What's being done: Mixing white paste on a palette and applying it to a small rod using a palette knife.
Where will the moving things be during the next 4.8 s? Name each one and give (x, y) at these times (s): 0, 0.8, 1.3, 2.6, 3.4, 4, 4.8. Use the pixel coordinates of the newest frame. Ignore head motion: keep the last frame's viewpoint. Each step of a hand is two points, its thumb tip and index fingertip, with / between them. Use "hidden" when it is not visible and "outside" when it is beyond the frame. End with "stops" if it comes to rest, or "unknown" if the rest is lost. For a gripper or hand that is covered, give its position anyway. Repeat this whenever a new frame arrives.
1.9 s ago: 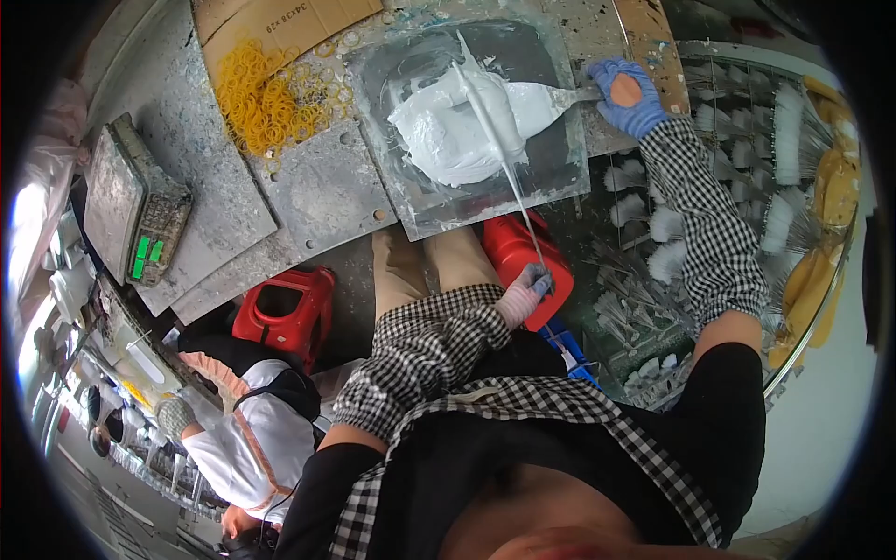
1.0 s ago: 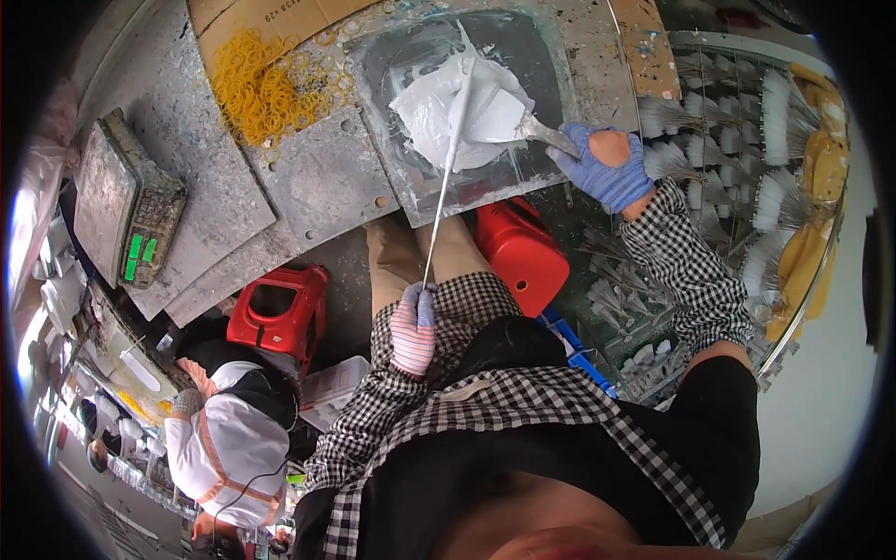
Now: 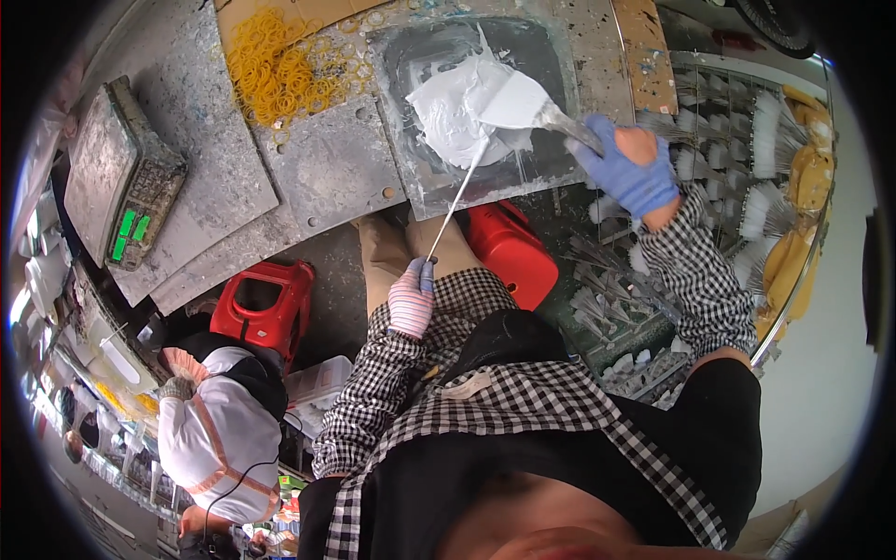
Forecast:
wide palette knife: (543, 113) (509, 80) (451, 56) (508, 97) (515, 128) (573, 133) (552, 30)
thin paste-coated rod: (466, 179) (465, 177) (465, 182) (461, 187) (467, 175) (451, 163) (417, 136)
left hand: (426, 266)/(427, 259) (424, 263)/(423, 251) (425, 265)/(426, 256) (420, 273)/(418, 260) (414, 283)/(412, 265) (408, 270)/(407, 256) (403, 252)/(400, 238)
right hand: (576, 144)/(593, 130) (526, 95)/(552, 90) (471, 73)/(497, 63) (541, 112)/(556, 103) (556, 130)/(540, 158) (597, 156)/(600, 149) (584, 32)/(575, 16)

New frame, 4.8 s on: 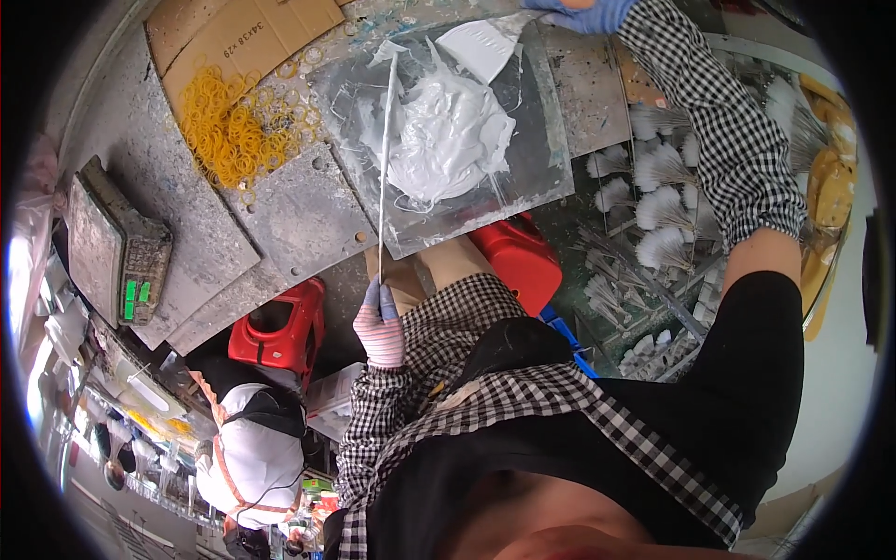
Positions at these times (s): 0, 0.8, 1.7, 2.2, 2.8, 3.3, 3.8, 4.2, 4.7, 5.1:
wide palette knife: (510, 28) (453, 35) (520, 126) (539, 163) (501, 230) (497, 203) (485, 175) (430, 153) (456, 133) (420, 160)
thin paste-coated rod: (384, 168) (383, 172) (406, 187) (413, 188) (406, 205) (395, 205) (432, 202) (427, 201) (431, 211) (431, 223)
left hand: (385, 291)/(381, 276) (389, 290)/(385, 277) (391, 300)/(387, 287) (382, 304)/(380, 290) (362, 309)/(360, 293) (346, 310)/(345, 294) (372, 293)/(372, 278) (384, 287)/(383, 272) (395, 297)/(391, 281) (396, 305)/(394, 293)
right hand: (549, 24)/(535, 6) (481, 11)/outside (564, 121)/(544, 97) (568, 195)/(572, 167) (508, 262)/(526, 241) (500, 242)/(523, 223) (505, 203)/(525, 189) (465, 176)/(473, 150) (495, 141)/(498, 131) (460, 168)/(463, 145)

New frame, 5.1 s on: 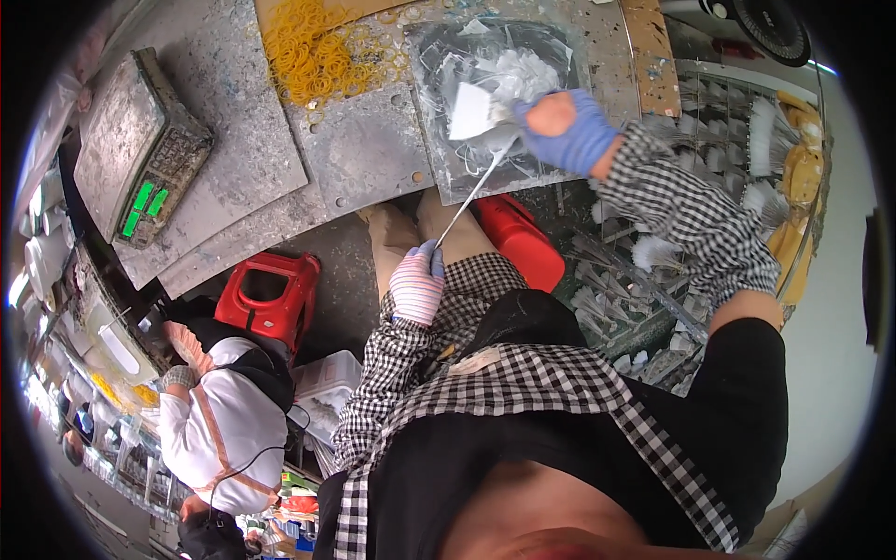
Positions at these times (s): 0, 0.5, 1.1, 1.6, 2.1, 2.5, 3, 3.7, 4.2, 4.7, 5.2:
wide palette knife: (497, 112) (508, 117) (546, 103) (530, 133) (581, 151) (594, 136) (581, 44) (565, 36) (495, 46) (598, 72) (600, 115)
thin paste-coated rod: (483, 178) (486, 178) (474, 178) (483, 163) (468, 151) (452, 153) (431, 126) (426, 136) (423, 131) (452, 153) (450, 156)
left hand: (437, 251)/(435, 241) (440, 258)/(437, 242) (409, 275)/(406, 264) (422, 254)/(420, 241) (416, 235)/(412, 223) (407, 249)/(405, 237) (410, 230)/(406, 221) (411, 243)/(406, 232) (413, 244)/(408, 236) (429, 254)/(425, 243) (422, 252)/(418, 240)
right hand: (532, 123)/(534, 108) (547, 124)/(537, 106) (580, 126)/(581, 100) (565, 141)/(545, 162) (602, 173)/(595, 177) (614, 159)/(618, 142) (612, 49)/(607, 37) (595, 36)/(591, 26) (510, 37)/(507, 30) (626, 75)/(612, 56) (626, 126)/(617, 107)

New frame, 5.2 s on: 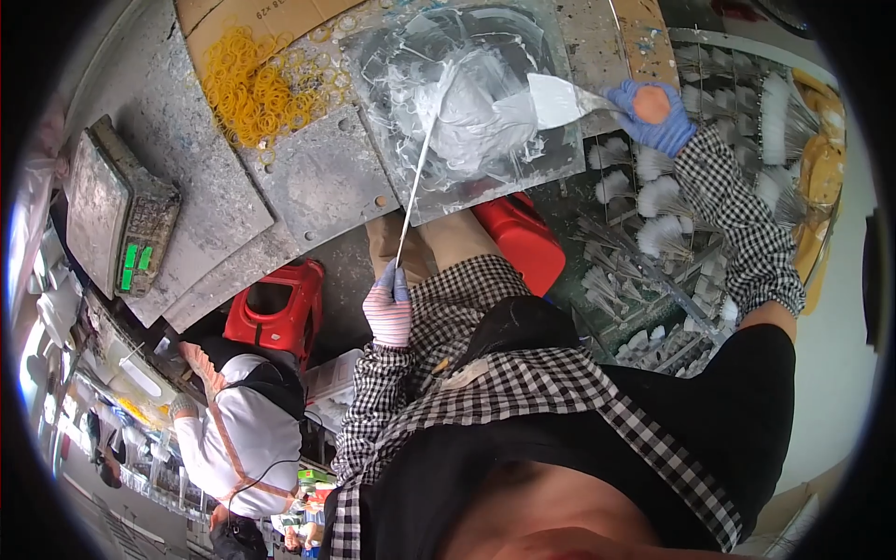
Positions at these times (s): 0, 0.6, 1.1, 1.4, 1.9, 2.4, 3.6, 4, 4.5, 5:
wide palette knife: (581, 101) (549, 147) (507, 157) (489, 204) (530, 167) (476, 114) (449, 116) (448, 142) (485, 87) (474, 111)
thin paste-coated rod: (419, 167) (413, 170) (415, 169) (424, 183) (442, 184) (445, 176) (458, 184) (464, 191) (470, 190) (478, 192)
left hand: (399, 271)/(395, 260) (389, 270)/(385, 258) (378, 273)/(375, 261) (376, 281)/(373, 267) (386, 282)/(384, 268) (405, 260)/(402, 248) (431, 266)/(424, 252) (440, 270)/(433, 255) (447, 280)/(440, 266) (451, 285)/(443, 271)
right hand: (613, 111)/(600, 89) (575, 174)/(580, 151) (517, 196)/(531, 176) (500, 233)/(517, 214) (547, 200)/(561, 184) (506, 138)/(516, 115) (489, 125)/(492, 111) (493, 139)/(478, 123) (522, 77)/(504, 63) (508, 109)/(492, 97)

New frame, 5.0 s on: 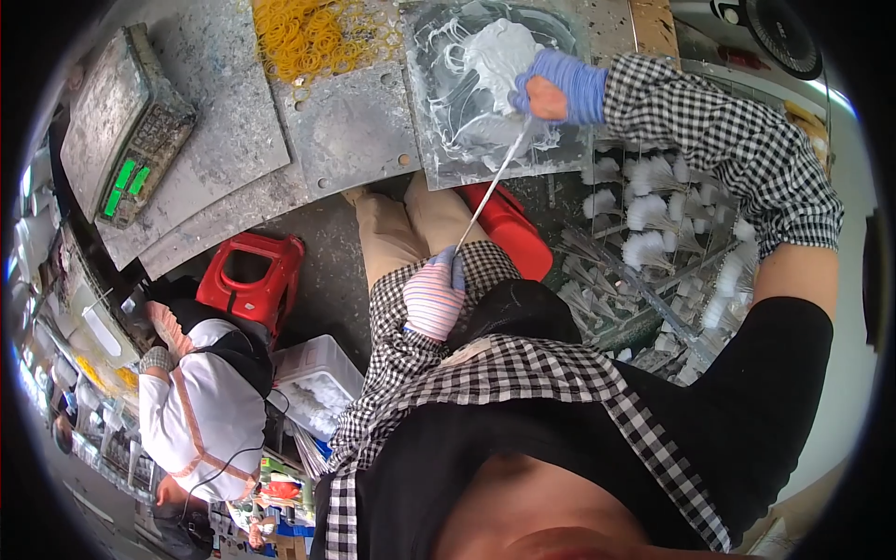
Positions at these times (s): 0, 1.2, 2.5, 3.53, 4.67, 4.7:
wide palette knife: (510, 98) (548, 168) (530, 68) (553, 183) (476, 65) (467, 63)
thin paste-coated rod: (498, 174) (465, 134) (428, 151) (452, 145) (482, 166) (482, 166)
left hand: (458, 261)/(452, 246) (416, 249)/(413, 238) (424, 241)/(421, 230) (411, 256)/(409, 246) (436, 235)/(432, 228) (436, 235)/(432, 228)
right hand: (541, 102)/(529, 89) (565, 195)/(572, 172) (580, 68)/(569, 54) (564, 206)/(570, 183) (507, 93)/(508, 75) (503, 89)/(504, 72)

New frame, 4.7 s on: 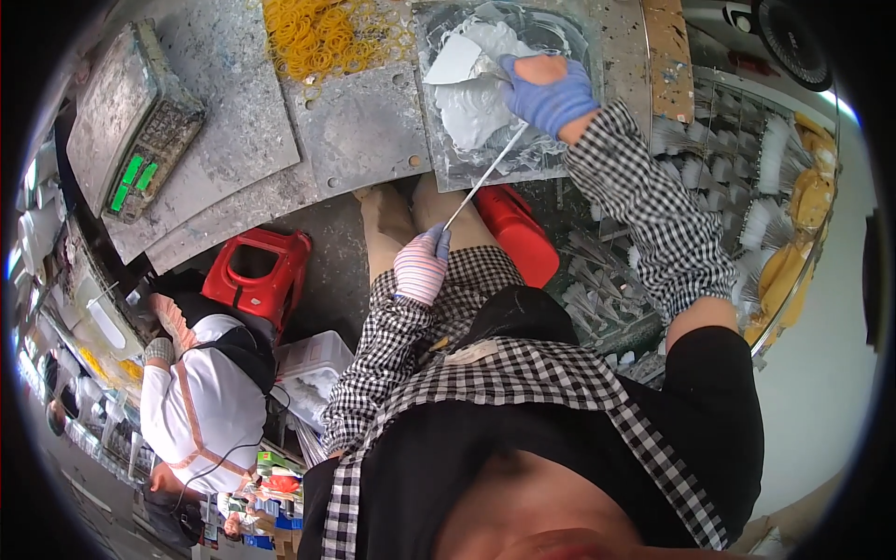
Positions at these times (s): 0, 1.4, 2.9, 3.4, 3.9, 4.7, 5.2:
wide palette knife: (479, 64) (541, 101) (562, 117) (562, 133) (553, 135) (577, 70) (542, 67)
thin paste-coated rod: (491, 167) (498, 174) (464, 177) (459, 159) (459, 136) (435, 148) (436, 153)
left hand: (446, 235)/(442, 227) (458, 241)/(452, 228) (391, 261)/(386, 250) (390, 254)/(385, 246) (409, 249)/(403, 239) (413, 256)/(411, 250) (415, 258)/(411, 253)
right hand: (514, 91)/(516, 74) (573, 113)/(559, 91) (582, 140)/(592, 135) (576, 165)/(583, 145) (552, 171)/(562, 156) (610, 85)/(601, 68) (580, 67)/(571, 52)

